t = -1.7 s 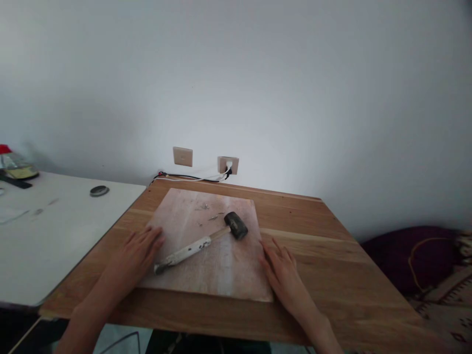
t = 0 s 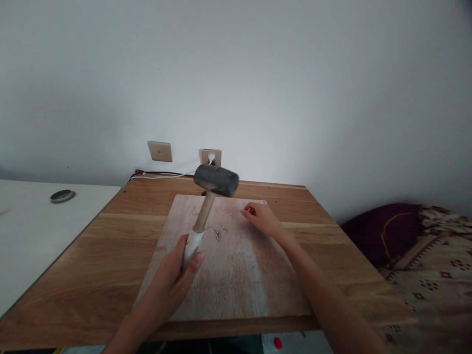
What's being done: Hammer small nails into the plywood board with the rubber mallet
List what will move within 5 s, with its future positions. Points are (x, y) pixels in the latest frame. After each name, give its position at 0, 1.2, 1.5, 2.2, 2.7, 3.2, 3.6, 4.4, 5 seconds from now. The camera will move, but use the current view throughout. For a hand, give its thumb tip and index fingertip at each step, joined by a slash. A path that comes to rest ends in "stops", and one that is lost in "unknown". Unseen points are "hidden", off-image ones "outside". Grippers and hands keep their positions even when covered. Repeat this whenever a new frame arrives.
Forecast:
rubber mallet with white handle: (206, 209) (154, 213) (158, 215) (171, 215) (172, 214) (179, 213) (182, 213) stops
left hand: (197, 250)/(197, 247) (145, 235)/(146, 228) (144, 236)/(145, 227) (154, 238)/(154, 227) (154, 239)/(156, 227) (161, 234)/(163, 224) (163, 234)/(165, 223) stops
right hand: (242, 212)/(243, 216) (198, 207)/(192, 207) (196, 209)/(191, 206) (205, 213)/(197, 214) (205, 205)/(199, 206) (204, 210)/(200, 199) (205, 214)/(206, 213) (211, 209)/(206, 208) (211, 209)/(208, 207)

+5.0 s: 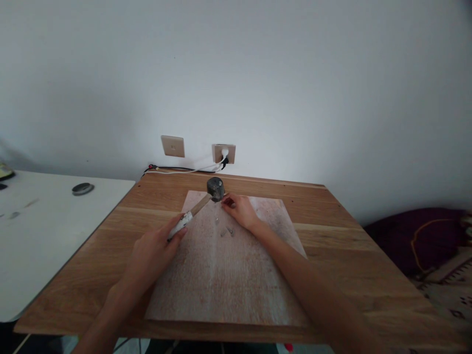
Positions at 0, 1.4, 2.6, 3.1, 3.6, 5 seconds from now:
rubber mallet with white handle: (198, 207) (205, 212) (205, 209) (214, 212) (214, 210) (224, 212)
left hand: (180, 228)/(181, 217) (185, 232)/(187, 219) (186, 231)/(188, 218) (195, 231)/(197, 219) (196, 230)/(198, 218) (207, 229)/(208, 216)
right hand: (224, 206)/(221, 204) (230, 213)/(228, 213) (231, 207)/(228, 202) (245, 212)/(239, 203) (233, 235)/(230, 243) (256, 225)/(253, 221)

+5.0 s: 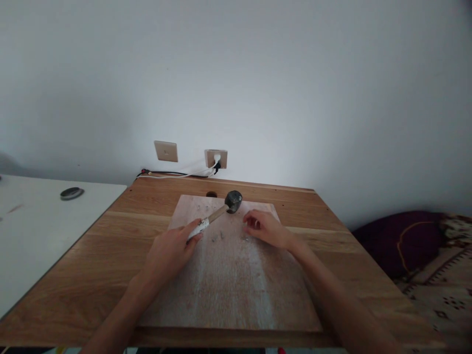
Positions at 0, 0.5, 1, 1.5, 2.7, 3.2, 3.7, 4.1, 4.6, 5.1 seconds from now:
rubber mallet with white handle: (215, 216) (213, 211) (213, 213) (222, 215) (224, 210) (232, 213) (234, 213) (219, 204) (224, 206) (233, 211)
left hand: (196, 234)/(199, 220) (196, 231)/(198, 218) (197, 232)/(199, 219) (205, 232)/(208, 220) (208, 226)/(210, 215) (215, 228)/(217, 216) (216, 229)/(217, 217) (206, 221)/(206, 209) (209, 221)/(210, 210) (217, 226)/(219, 216)
right hand: (246, 229)/(243, 225) (245, 214)/(240, 216) (239, 212)/(235, 204) (246, 218)/(245, 205) (249, 214)/(246, 211) (248, 213)/(250, 198) (248, 214)/(250, 203) (250, 216)/(244, 208) (253, 214)/(245, 212) (260, 215)/(253, 210)

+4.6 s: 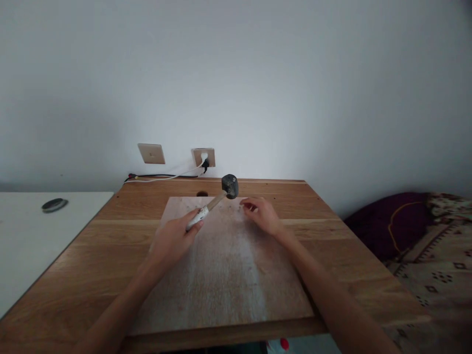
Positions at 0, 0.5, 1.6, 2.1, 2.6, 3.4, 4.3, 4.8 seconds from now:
rubber mallet with white handle: (212, 205) (222, 209) (233, 212) (227, 236) (235, 230) stops
plywood board: (218, 249) (218, 249) (218, 249) (218, 249) (218, 249) (285, 236) (256, 232) (224, 229)
left hand: (198, 221)/(199, 210) (206, 225)/(209, 215) (216, 228)/(220, 219) (195, 261)/(210, 242) (185, 278)/(191, 258) (256, 277)/(249, 248) (209, 254)/(211, 244) (174, 246)/(175, 243)
right hand: (243, 210)/(235, 209) (251, 211)/(243, 206) (248, 214)/(251, 198) (268, 205)/(265, 192) (273, 221)/(268, 212) (342, 249)/(342, 242) (324, 269)/(311, 257) (285, 262)/(284, 247)

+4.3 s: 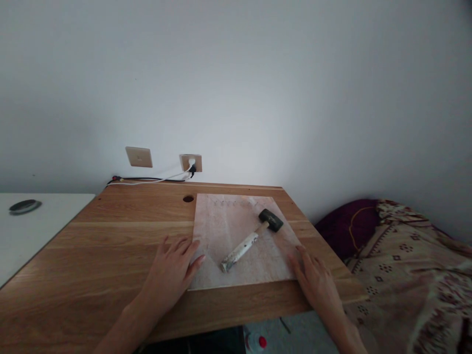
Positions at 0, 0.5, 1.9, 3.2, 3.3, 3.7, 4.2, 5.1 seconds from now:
plywood board: (243, 234) (214, 232) (211, 234) stops
left hand: (200, 255)/(201, 246) (165, 248)/(165, 245) (197, 196)/(199, 197) (195, 199)/(195, 201) (194, 199)/(195, 200) (195, 199)/(197, 198) (188, 203)/(192, 202) (185, 200)/(190, 201)
right hand: (300, 265)/(290, 255) (268, 259)/(267, 246) (238, 195)/(236, 191) (236, 195)/(237, 194) (236, 195)/(237, 195) (239, 195)/(239, 197) (237, 197)/(237, 198) (234, 200)/(235, 197)

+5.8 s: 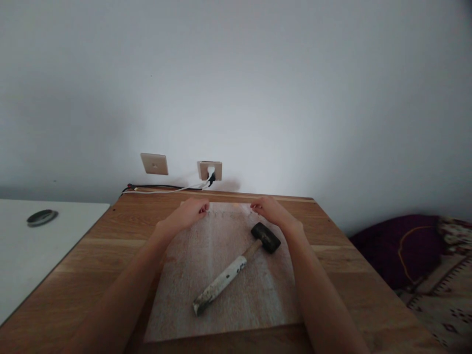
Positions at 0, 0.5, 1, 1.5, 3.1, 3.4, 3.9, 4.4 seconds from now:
bunch of small metal nails: (229, 213) (229, 213) (229, 213) (229, 213) (229, 213) (225, 213) (219, 212) (211, 208)
left hand: (204, 213)/(205, 215) (207, 213)/(207, 213) (207, 213)/(208, 216) (206, 214)/(209, 217) (213, 210)/(215, 214) (213, 209)/(215, 210) (217, 198)/(223, 205) (215, 196)/(212, 201)
right hand: (254, 209)/(249, 210) (254, 211)/(249, 214) (251, 214)/(246, 214) (245, 213)/(241, 214) (233, 213)/(231, 217) (232, 214)/(230, 220) (223, 205)/(214, 203) (222, 201)/(215, 201)

